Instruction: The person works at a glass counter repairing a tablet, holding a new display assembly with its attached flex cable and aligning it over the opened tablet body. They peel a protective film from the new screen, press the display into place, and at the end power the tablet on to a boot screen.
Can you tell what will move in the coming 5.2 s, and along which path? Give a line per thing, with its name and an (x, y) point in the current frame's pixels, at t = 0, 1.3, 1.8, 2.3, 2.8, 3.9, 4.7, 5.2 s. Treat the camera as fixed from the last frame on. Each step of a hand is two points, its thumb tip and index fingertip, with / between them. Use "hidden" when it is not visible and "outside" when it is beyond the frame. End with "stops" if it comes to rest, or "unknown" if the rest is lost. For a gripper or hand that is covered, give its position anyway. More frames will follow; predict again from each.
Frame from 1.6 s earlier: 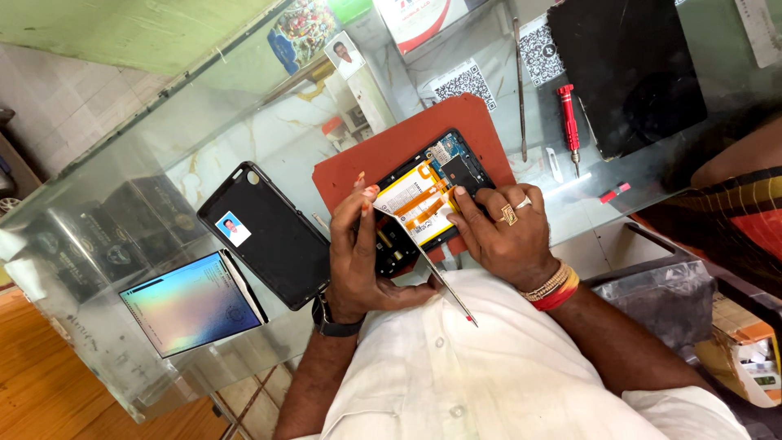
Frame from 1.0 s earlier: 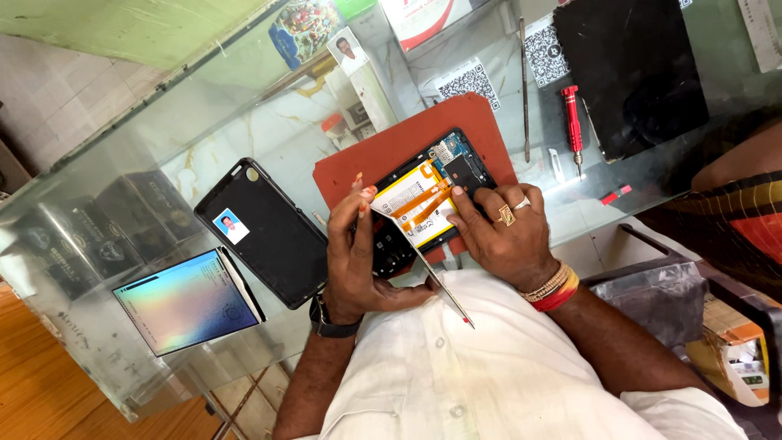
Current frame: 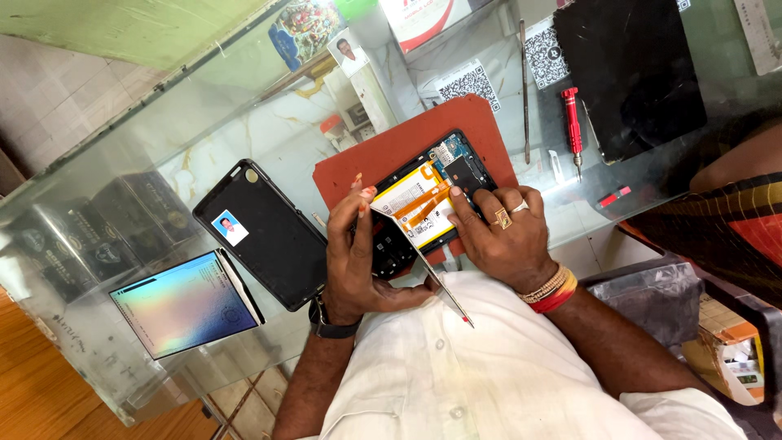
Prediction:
black tablet display panel: (414, 253) (411, 262) (413, 253) (410, 258) (409, 259) (415, 249) (438, 190) (433, 180)
opened tablet body with battery: (424, 203) (424, 203) (424, 203) (424, 203) (424, 203) (424, 203) (464, 229) (434, 237)
left hand: (443, 282)/(367, 203) (443, 292)/(360, 202) (441, 285)/(360, 199) (442, 285)/(359, 200) (444, 287)/(356, 200) (443, 280)/(361, 194) (451, 249)/(403, 152) (444, 228)/(401, 136)
right hand: (454, 216)/(454, 191) (468, 213)/(456, 186) (465, 210)/(456, 187) (457, 220)/(453, 191) (456, 219)/(455, 187) (446, 222)/(454, 188) (508, 214)/(510, 205) (483, 230)/(481, 228)

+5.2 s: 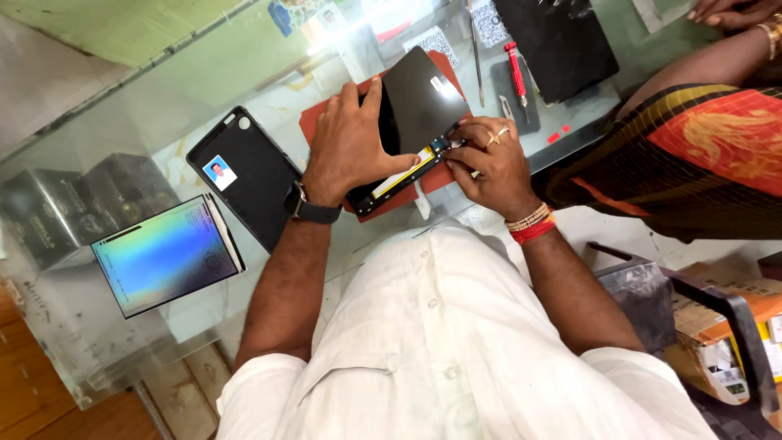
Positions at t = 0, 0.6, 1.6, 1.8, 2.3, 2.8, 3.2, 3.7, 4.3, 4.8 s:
opened tablet body with battery: (406, 171) (393, 179) (388, 175) (389, 175) stops
left hand: (415, 162)/(374, 77) (421, 158)/(374, 70) (421, 149)/(380, 70) (421, 150)/(380, 69) (420, 152)/(384, 66) stops
right hand: (448, 161)/(446, 155) (433, 165)/(433, 156) (424, 169)/(424, 162) (424, 170)/(425, 164) (426, 172)/(428, 165) (429, 172)/(429, 166) (427, 171)/(430, 167) (442, 161)/(437, 155) stops

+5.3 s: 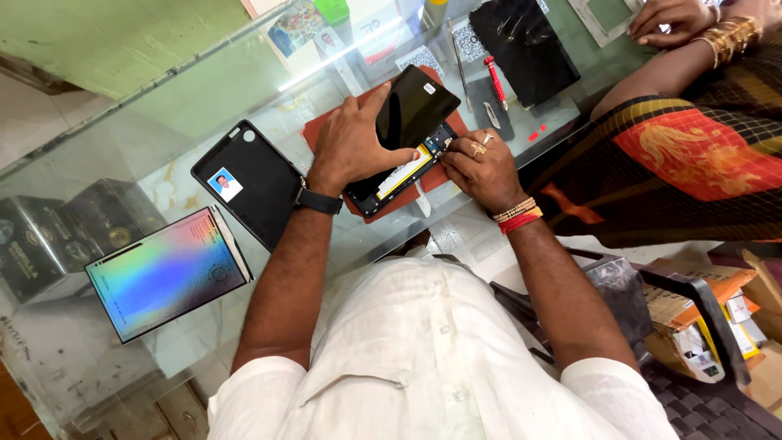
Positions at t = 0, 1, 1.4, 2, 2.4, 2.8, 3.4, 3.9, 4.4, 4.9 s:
opened tablet body with battery: (402, 172) (400, 178) (408, 175) (422, 166) stops

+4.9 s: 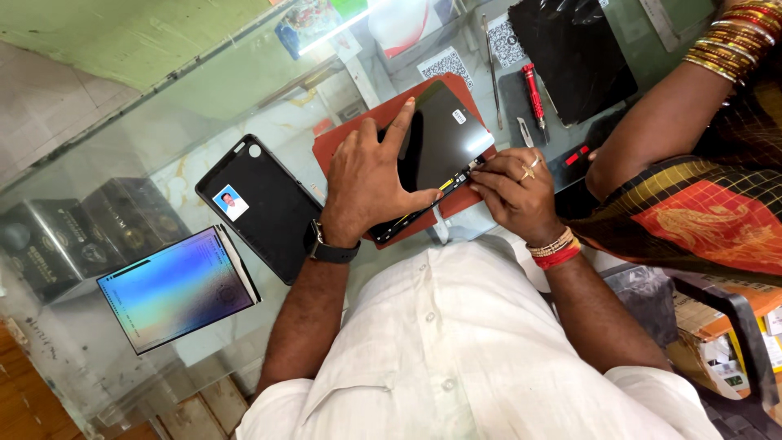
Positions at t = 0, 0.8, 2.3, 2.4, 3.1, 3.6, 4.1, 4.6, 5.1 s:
left hand: (436, 198)/(409, 97) (435, 194)/(407, 93) (438, 194)/(410, 95) (438, 194)/(411, 95) (438, 195)/(412, 96) (439, 202)/(422, 100) (433, 206)/(425, 115) stops
right hand: (475, 185)/(475, 178) (472, 187)/(470, 175) (467, 187)/(469, 179) (467, 186)/(468, 180) (465, 189)/(468, 180) (500, 156)/(506, 152) (513, 140)/(516, 137) (488, 152)/(485, 134) (485, 146)/(476, 116)

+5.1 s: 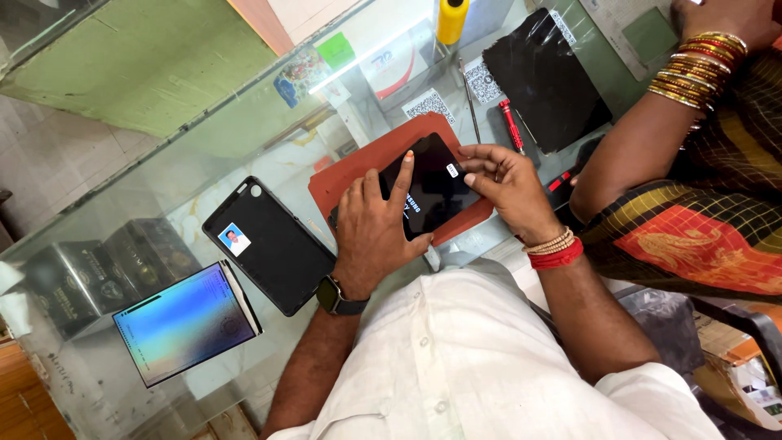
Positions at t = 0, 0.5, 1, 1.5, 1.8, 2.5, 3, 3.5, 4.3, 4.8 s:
black tablet display panel: (408, 193) (404, 196) (402, 198) (401, 197) (395, 184) (393, 180) (401, 171) (405, 170) (395, 176) (378, 181)
opened tablet body with battery: hidden hidden hidden hidden hidden hidden hidden (420, 212) (399, 216) (389, 222)
left hand: (427, 239)/(408, 154) (427, 238)/(407, 153) (427, 238)/(405, 155) (427, 233)/(400, 152) (429, 213)/(386, 140) (430, 211)/(382, 138) (430, 205)/(374, 130) (431, 196)/(376, 121) (423, 193)/(373, 119) (416, 190)/(378, 127)
right hand: (468, 178)/(458, 150) (481, 168)/(478, 150) (483, 196)/(481, 179) (466, 196)/(476, 164) (459, 172)/(464, 137) (462, 156)/(462, 135) (464, 152)/(463, 132) (459, 160)/(464, 137) (392, 242)/(397, 223) (370, 245)/(391, 217)

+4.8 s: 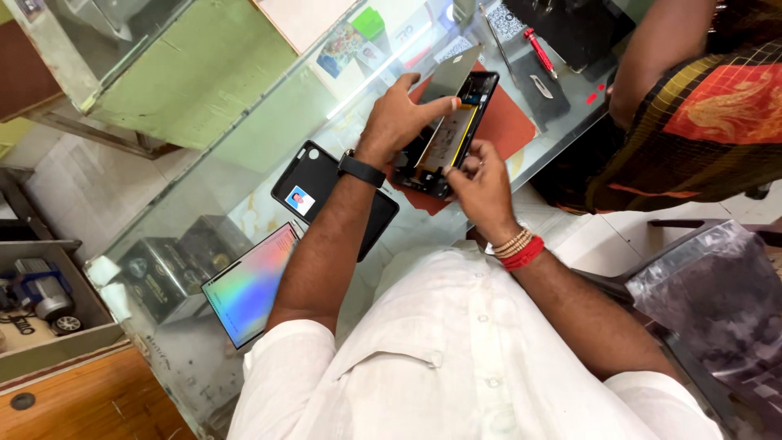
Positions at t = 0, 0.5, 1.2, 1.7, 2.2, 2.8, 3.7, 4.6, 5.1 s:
black tablet display panel: (434, 100) (416, 90) (416, 82) (441, 110) (447, 114) (444, 114) (445, 119) stops
opened tablet body with battery: (450, 134) (461, 105) (447, 117) (463, 150) (473, 161) hidden hidden hidden hidden
left hand: (473, 91)/(425, 56) (409, 50)/(445, 81) (431, 76)/(397, 56) (471, 122)/(403, 70) (479, 125)/(411, 76) (487, 125)/(424, 76) (413, 172)/(400, 141) (449, 132)/(415, 113) (437, 102)/(398, 98)
right hand: (436, 153)/(450, 129) (466, 137)/(474, 116) (454, 143)/(455, 110) (452, 154)/(453, 131) (485, 90)/(478, 74) (460, 54)/(456, 53) (464, 61)/(463, 56) (461, 78)/(462, 56) (481, 119)/(478, 86)

